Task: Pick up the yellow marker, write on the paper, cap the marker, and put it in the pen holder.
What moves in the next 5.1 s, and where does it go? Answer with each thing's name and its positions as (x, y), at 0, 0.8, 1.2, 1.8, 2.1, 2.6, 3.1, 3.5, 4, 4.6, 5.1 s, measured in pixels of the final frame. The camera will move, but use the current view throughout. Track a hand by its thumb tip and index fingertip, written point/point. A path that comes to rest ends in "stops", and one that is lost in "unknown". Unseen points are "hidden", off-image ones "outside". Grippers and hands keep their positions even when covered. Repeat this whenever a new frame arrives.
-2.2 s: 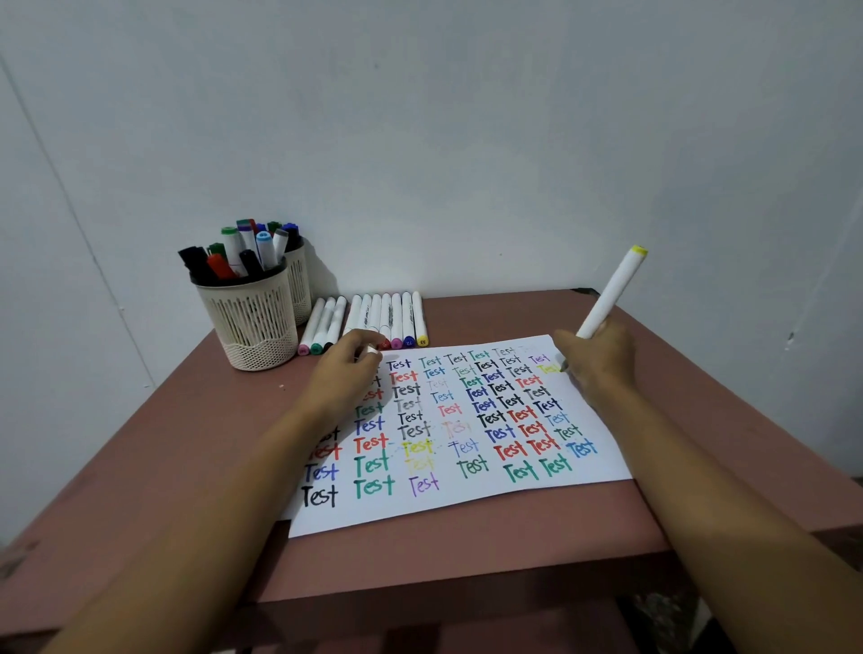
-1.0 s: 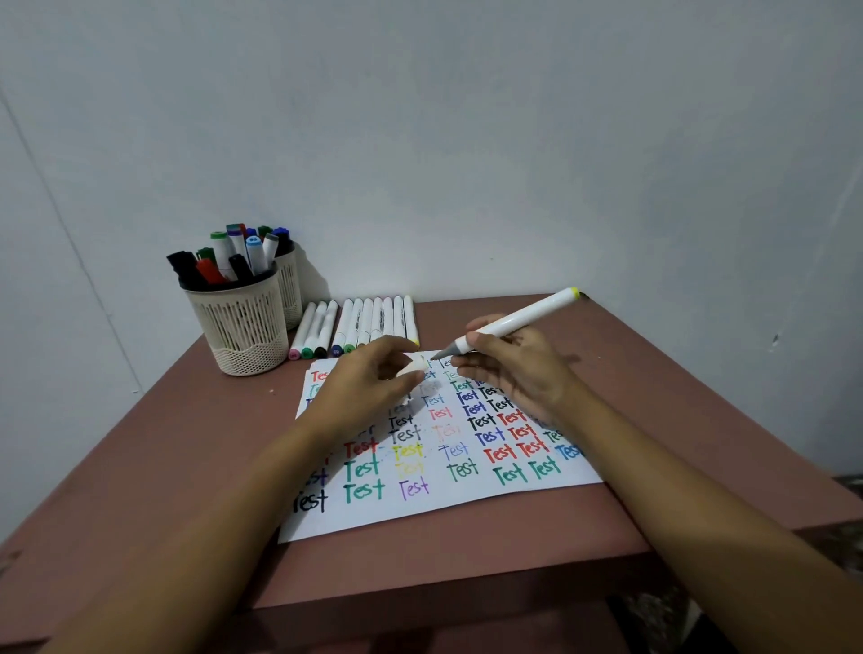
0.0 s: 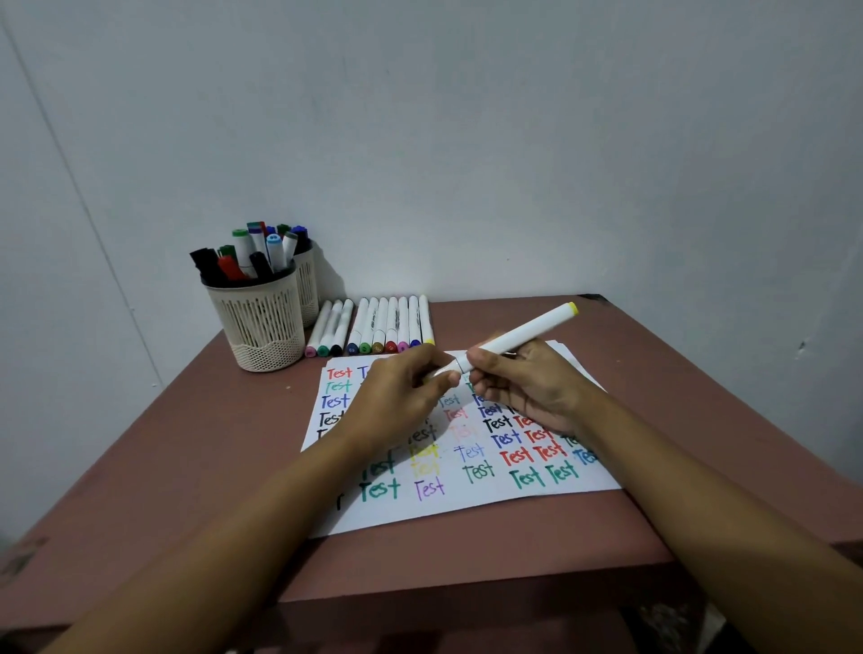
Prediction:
white marker with yellow ends: (510, 340) (318, 272) (218, 191) (252, 233) (267, 252) stops
white marker with yellow ends: (426, 320) (426, 320) (426, 320) (426, 320) (426, 320) (426, 320) (448, 316) (483, 334) (490, 344) (504, 340) (632, 311)
left hand: (458, 371)/(456, 366) (292, 232)/(284, 218) (192, 134)/(178, 109) (293, 241)/(292, 221) (404, 350)/(404, 334) (414, 363)/(413, 353) (409, 359)/(408, 343) (427, 363)/(423, 327) (449, 363)/(450, 352) (468, 364)/(456, 341) (383, 339)/(394, 322)
right hand: (468, 353)/(465, 361) (472, 379)/(474, 363) (467, 374)/(468, 356) (468, 373)/(469, 356) (466, 373)/(467, 356) (443, 329)/(451, 352) (465, 319)/(466, 337) (537, 333)/(518, 329) (506, 325)/(490, 338) (496, 330)/(485, 337) (564, 336)/(581, 333)

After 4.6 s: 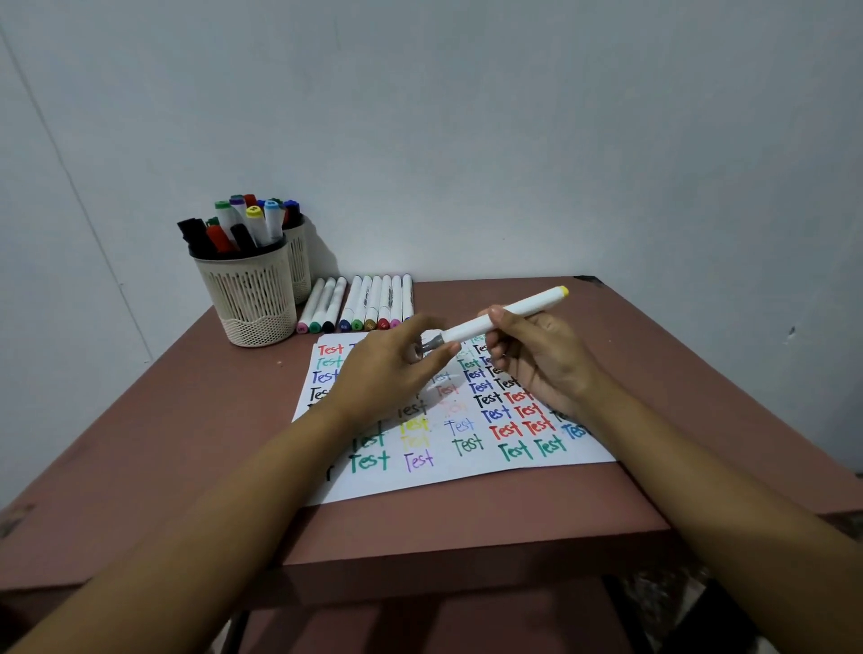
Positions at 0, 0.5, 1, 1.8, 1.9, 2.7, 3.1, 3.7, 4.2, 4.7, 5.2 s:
white marker with yellow ends: (496, 317) (626, 291) (607, 298) (603, 296) (614, 292) (615, 294) (611, 294) (616, 293) (626, 295) (597, 292) (540, 315)
left hand: (461, 341)/(449, 319) (376, 316)/(387, 300) (377, 332)/(391, 322) (381, 334)/(392, 324) (381, 334)/(392, 324) (380, 335)/(393, 324) (380, 335)/(392, 324) (382, 334)/(394, 323) (388, 337)/(392, 315) (428, 344)/(428, 320) (448, 355)/(449, 340)
right hand: (489, 308)/(478, 315) (558, 316)/(574, 313) (553, 331)/(566, 329) (556, 330)/(571, 331) (558, 326)/(574, 327) (564, 327)/(578, 329) (565, 329)/(581, 332) (571, 329)/(585, 331) (570, 326)/(585, 328) (537, 301)/(535, 311) (481, 334)/(488, 327)

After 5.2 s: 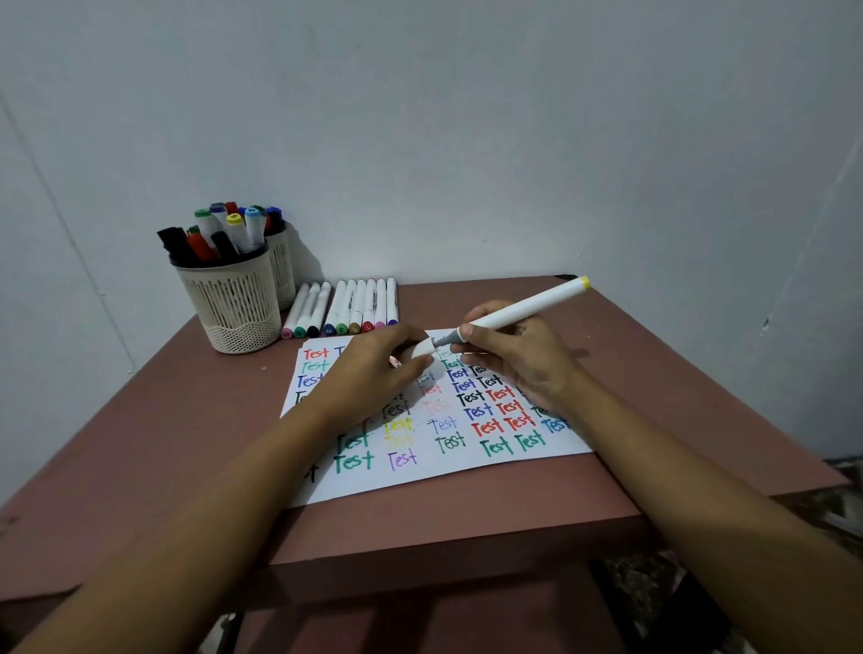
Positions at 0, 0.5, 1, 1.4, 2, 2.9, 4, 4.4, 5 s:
white marker with yellow ends: (515, 312) (502, 320) (495, 316) (423, 301) (196, 151) hidden (232, 212) stops
white marker with blue ends: (391, 302) (391, 302) (391, 302) (391, 302) (391, 302) (391, 302) (386, 294) (424, 286) (445, 331)
left hand: (429, 354)/(430, 339) (445, 359)/(427, 355) (449, 349)/(442, 344) (377, 288)/(377, 284) (167, 93)/(145, 63) (265, 202)/(259, 191) (370, 347)/(372, 342) (369, 326)/(367, 311) (407, 347)/(407, 323)
right hand: (460, 332)/(466, 326) (445, 335)/(455, 341) (458, 319)/(457, 329) (528, 282)/(498, 315) (459, 349)/(454, 344) (458, 347)/(453, 345) (394, 312)/(404, 312) (469, 287)/(468, 307) (493, 315)/(469, 320)

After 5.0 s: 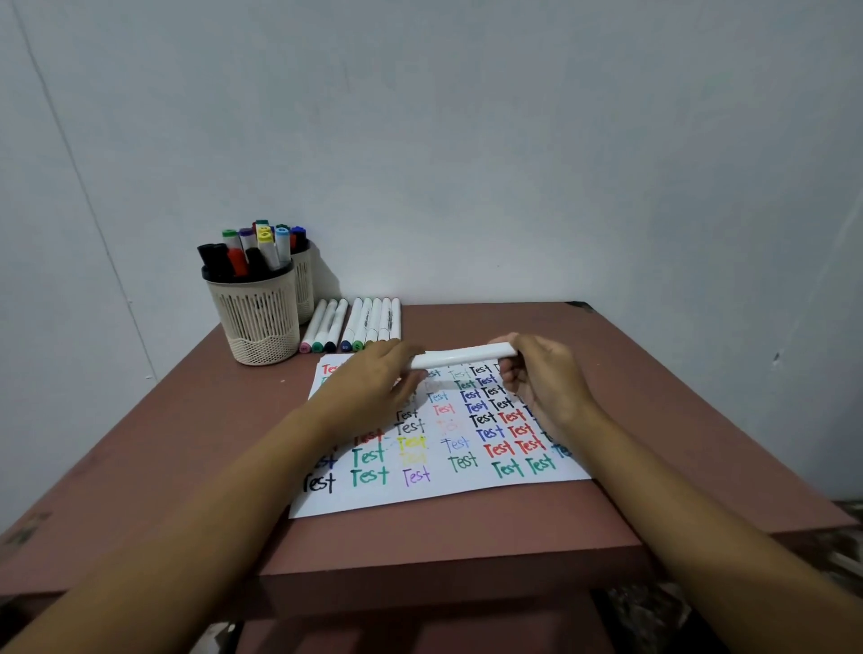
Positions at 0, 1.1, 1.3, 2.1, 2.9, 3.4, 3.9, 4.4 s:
white marker with blue ends: (462, 356) (499, 337) (536, 334) (611, 330) (608, 333) (603, 332) (607, 329) (610, 330)
left hand: (423, 368)/(424, 345) (442, 374)/(429, 337) (391, 334)/(398, 337) (376, 351)/(376, 329) (377, 355)/(381, 339) (383, 358)/(384, 342) (383, 357)/(388, 347) (383, 357)/(388, 349)
right hand: (507, 341)/(484, 345) (494, 330)/(487, 334) (524, 327)/(530, 329) (562, 348)/(572, 354) (559, 350)/(572, 357) (558, 350)/(568, 356) (570, 348)/(574, 357) (571, 348)/(577, 358)

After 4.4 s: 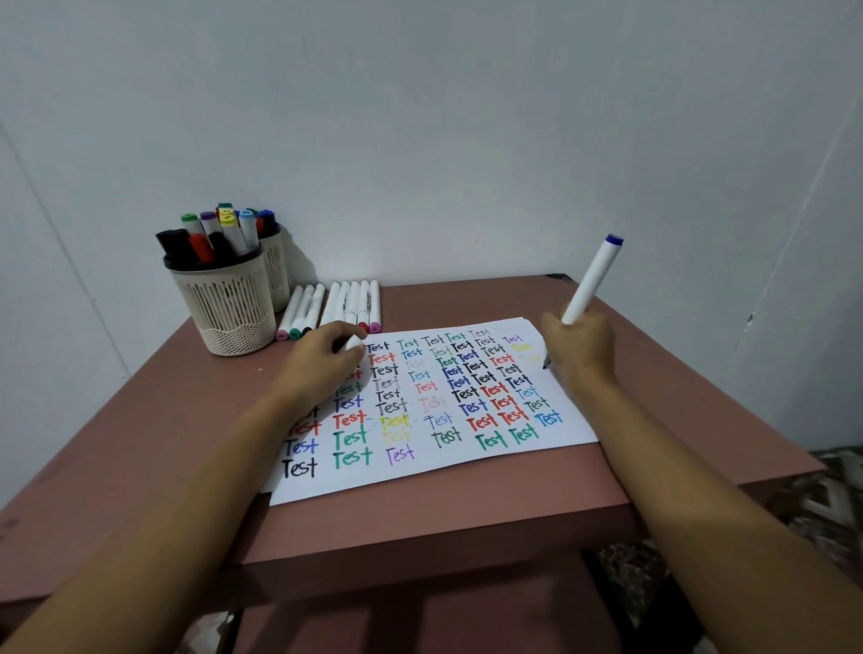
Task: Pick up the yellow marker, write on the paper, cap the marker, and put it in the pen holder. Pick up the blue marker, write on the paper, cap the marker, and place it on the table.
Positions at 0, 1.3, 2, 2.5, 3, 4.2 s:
white marker with blue ends: (585, 294) (593, 286) (506, 305) (483, 320) (478, 316) (520, 274)
left hand: (361, 338)/(365, 331) (373, 342)/(369, 322) (421, 352)/(424, 344) (429, 354)/(437, 348) (427, 348)/(432, 355) (381, 352)/(381, 334)
right hand: (549, 318)/(556, 327) (524, 286)/(541, 313) (457, 329)/(457, 326) (444, 336)/(439, 335) (444, 338)/(433, 339) (518, 286)/(533, 289)

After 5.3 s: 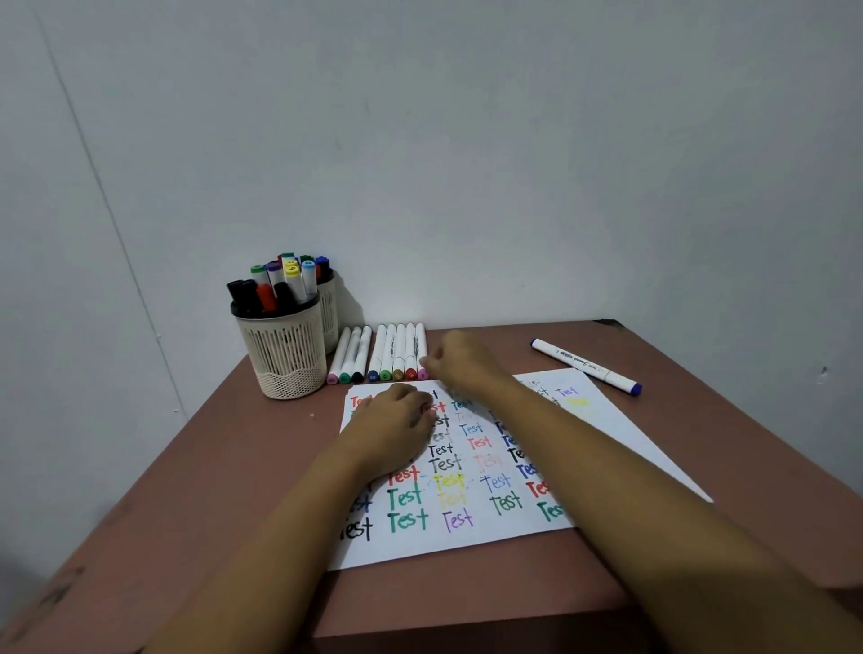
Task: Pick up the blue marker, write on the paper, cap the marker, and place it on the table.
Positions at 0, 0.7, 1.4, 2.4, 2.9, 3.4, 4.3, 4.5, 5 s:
white marker with pink ends: (422, 351) (447, 344) (492, 377) (592, 346) (654, 354) (646, 361) (649, 358) stops
left hand: (434, 405)/(434, 393) (430, 396)/(432, 390) (458, 399)/(452, 389) (421, 359)/(415, 354) (393, 380)/(407, 361) (401, 389)/(419, 372) stops
right hand: (422, 360)/(432, 374) (457, 341)/(456, 358) (534, 343)/(520, 365) (572, 333)/(547, 340) (587, 378)/(609, 385) (588, 398)/(602, 399) (597, 392)/(615, 395) stops

